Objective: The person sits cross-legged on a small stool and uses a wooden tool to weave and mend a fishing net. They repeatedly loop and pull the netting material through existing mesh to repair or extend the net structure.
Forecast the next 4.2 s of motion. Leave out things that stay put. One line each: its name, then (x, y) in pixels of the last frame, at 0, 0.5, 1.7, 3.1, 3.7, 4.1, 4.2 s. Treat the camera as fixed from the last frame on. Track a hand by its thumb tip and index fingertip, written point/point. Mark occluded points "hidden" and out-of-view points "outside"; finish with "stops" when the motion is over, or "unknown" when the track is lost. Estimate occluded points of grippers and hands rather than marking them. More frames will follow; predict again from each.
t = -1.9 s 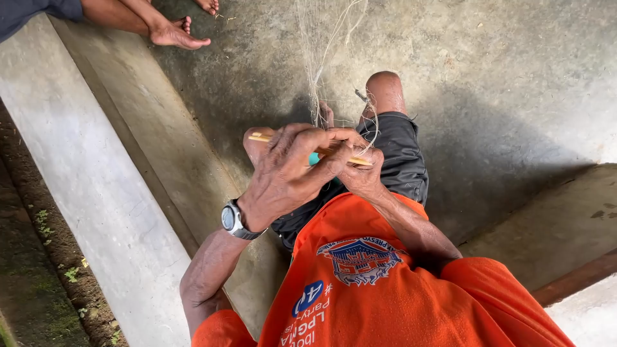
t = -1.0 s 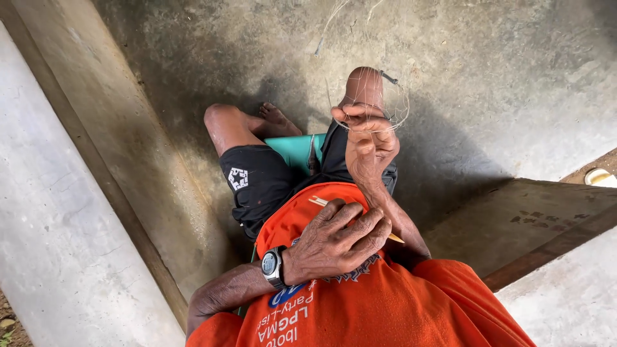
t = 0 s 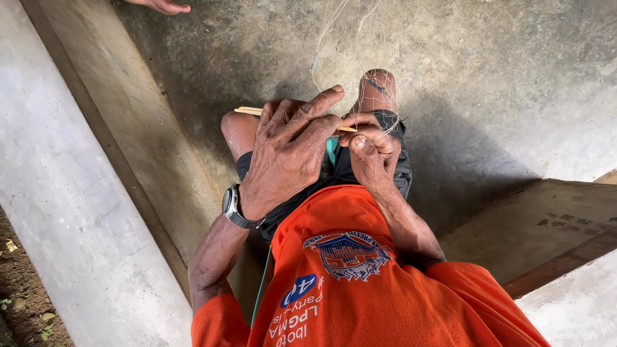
wooden netting needle: (297, 120) (355, 179) (364, 221) (293, 257) (279, 144) (297, 121) (302, 120)
fishing net: (366, 96) (369, 97) (366, 100) (360, 116) (374, 97) (379, 98) (378, 99)
left hand: (325, 123)/(340, 126) (368, 240)/(385, 230) (358, 224)/(368, 221) (281, 255)/(312, 247) (327, 138)/(330, 140) (347, 126)/(346, 127) (342, 128)/(346, 127)
right hand: (355, 138)/(342, 138) (341, 133)/(330, 138) (370, 149)/(361, 149) (353, 163)/(345, 163) (369, 146)/(354, 147) (367, 152)/(355, 153) (373, 150)/(356, 151)

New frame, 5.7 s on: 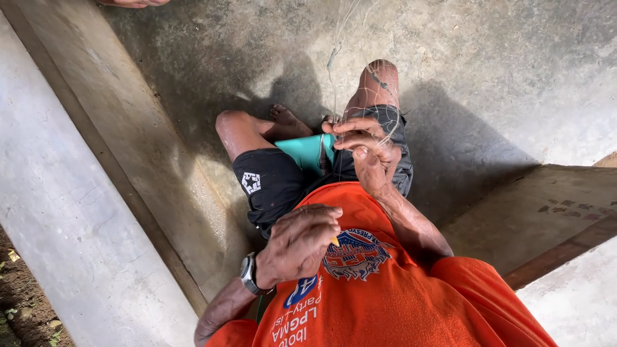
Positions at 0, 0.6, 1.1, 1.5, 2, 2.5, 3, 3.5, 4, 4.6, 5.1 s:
wooden netting needle: (334, 240) (281, 136) (248, 136) (235, 130) (259, 125) (256, 158) (254, 150) (332, 203) (310, 223) (314, 227) (310, 234)
fishing net: (364, 92) (308, 51) (286, 62) (280, 60) (285, 63) (312, 94) (292, 92) (325, 96) (336, 92) (350, 91) (342, 103)
left hand: (331, 236)/(334, 233) (249, 118)/(256, 113) (222, 120)/(227, 111) (208, 114)/(215, 105) (238, 104)/(244, 97) (261, 157)/(267, 143) (280, 150)/(294, 146) (345, 257)/(362, 241) (330, 244)/(346, 239) (333, 241)/(350, 237) (331, 242)/(345, 243)
right hand: (387, 173)/(340, 147) (329, 145)/(310, 137) (323, 130)/(313, 109) (330, 131)/(320, 124) (342, 135)/(334, 135) (315, 144)/(311, 143) (315, 156)/(309, 151) (304, 151)/(309, 142) (357, 148)/(349, 130) (348, 152)/(358, 147) (343, 155)/(352, 135)

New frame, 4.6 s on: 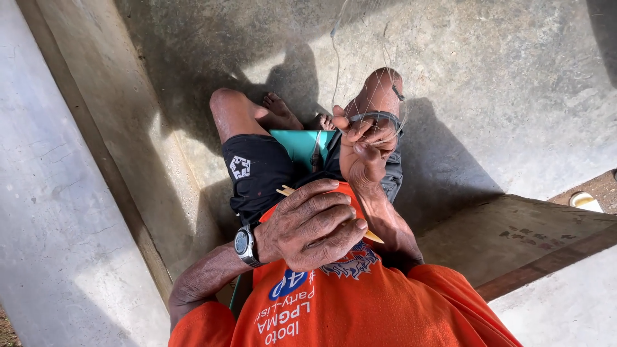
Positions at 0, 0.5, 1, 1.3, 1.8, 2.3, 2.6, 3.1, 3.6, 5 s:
wooden netting needle: (332, 215) (329, 221) (334, 221) (341, 220) (450, 125) (340, 134) (326, 140) (155, 252) (340, 245) hidden
fishing net: (371, 87) (360, 98) (365, 100) (365, 95) (362, 57) (410, 45) (414, 48) (400, 56) (392, 50) outside
left hand: (352, 231)/(367, 229) (350, 231)/(365, 235) (341, 234)/(362, 223) (346, 227)/(365, 217) (440, 133)/(451, 126) (336, 146)/(339, 126) (327, 140)/(327, 123) (186, 242)/(188, 235) (302, 227)/(320, 230) unknown
right hand: (357, 147)/(368, 145) (351, 150)/(364, 131) (356, 153)/(361, 141) (355, 146)/(355, 138) (359, 146)/(356, 148) (402, 63)/(383, 72) (408, 62)/(389, 75) (394, 88)/(380, 103) (386, 86)/(373, 101) (376, 118)/(365, 139)

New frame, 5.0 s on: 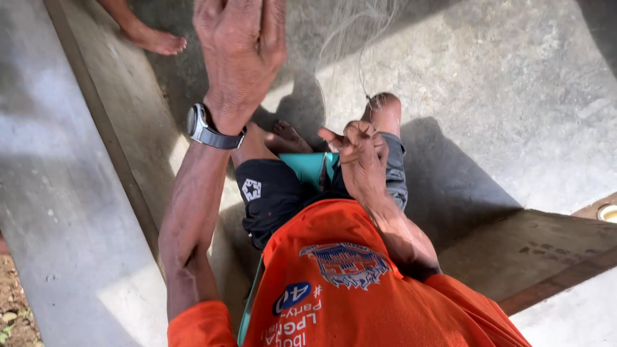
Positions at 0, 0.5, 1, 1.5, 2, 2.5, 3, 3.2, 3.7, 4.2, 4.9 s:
wooden netting needle: hidden (309, 162) (319, 241) (274, 155) (292, 156) (303, 162) (314, 153) (241, 184) (315, 241) (328, 271) (330, 135)
fishing net: (362, 48) (352, 92) (336, 89) (339, 103) (354, 109) (353, 111) (350, 105) (360, 111) (379, 127) (400, 128) (406, 126)
right hand: (365, 145)/(359, 164) (349, 139)/(347, 146) (348, 125)/(359, 148) (348, 135)/(355, 161) (352, 151)/(353, 154) (344, 156)/(348, 158) (340, 156)/(344, 167) (343, 149)/(339, 154) (361, 158)/(362, 161) (389, 160)/(386, 159) (388, 165)/(392, 164)

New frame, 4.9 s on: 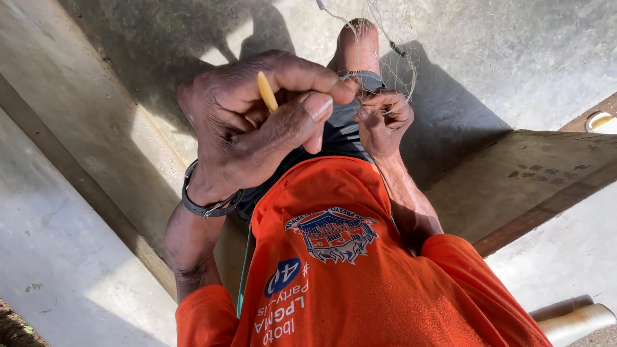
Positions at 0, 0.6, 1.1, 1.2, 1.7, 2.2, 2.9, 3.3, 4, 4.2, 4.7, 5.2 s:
wooden netting needle: (270, 98) (346, 34) (332, 114) (333, 120) (341, 135) (262, 242) (286, 211) (328, 220) (276, 114) (277, 120) (299, 132) (295, 126)
fishing net: (384, 58) (409, 65) (382, 61) (380, 61) (347, 60) (373, 62) (404, 73) (394, 78) (334, 16) (321, 36) (339, 42) (332, 43)
left hand: (331, 94)/(353, 86) (420, 38)/(427, 32) (350, 113)/(356, 107) (349, 118)/(354, 112) (359, 140)/(372, 128) (290, 234)/(324, 199) (302, 205)/(313, 198) (328, 216)/(327, 220) (288, 87)/(294, 85) (294, 100)/(294, 89) (336, 120)/(318, 89) (327, 105)/(308, 81)
right hand: (366, 109)/(370, 107) (388, 90)/(373, 98) (379, 105)/(357, 115) (375, 112)/(354, 121) (356, 122)/(345, 131) (360, 106)/(349, 112) (410, 109)/(394, 113) (397, 126)/(387, 124) (387, 96)/(375, 86) (368, 110)/(360, 101) (373, 110)/(364, 98) (376, 106)/(370, 101)

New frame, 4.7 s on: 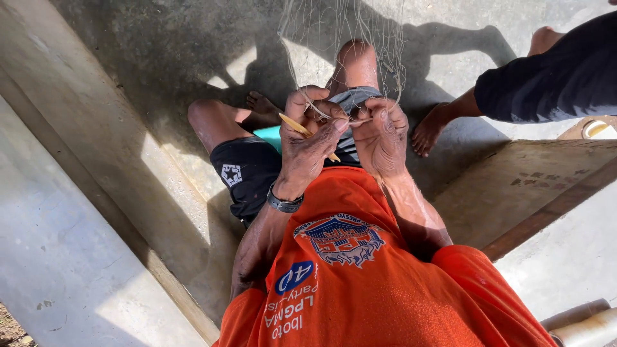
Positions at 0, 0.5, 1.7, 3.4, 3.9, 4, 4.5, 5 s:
wooden netting needle: (308, 136) (305, 131) (331, 133) (458, 85) (394, 92) (382, 93) (332, 98) (344, 106)
fishing net: (342, 53) (336, 54) (354, 59) hidden (400, 83) outside (387, 42) (369, 50)
left hand: (343, 123)/(325, 95) (334, 110)/(315, 88) (353, 146)/(371, 151) outside unknown
right hand: (378, 115)/(367, 104) (380, 110)/(374, 107) (362, 129)/(355, 133) (376, 108)/(389, 110) (366, 114)/(384, 117) (369, 115)/(386, 119) (382, 125)/(391, 124) (374, 140)/(384, 136)

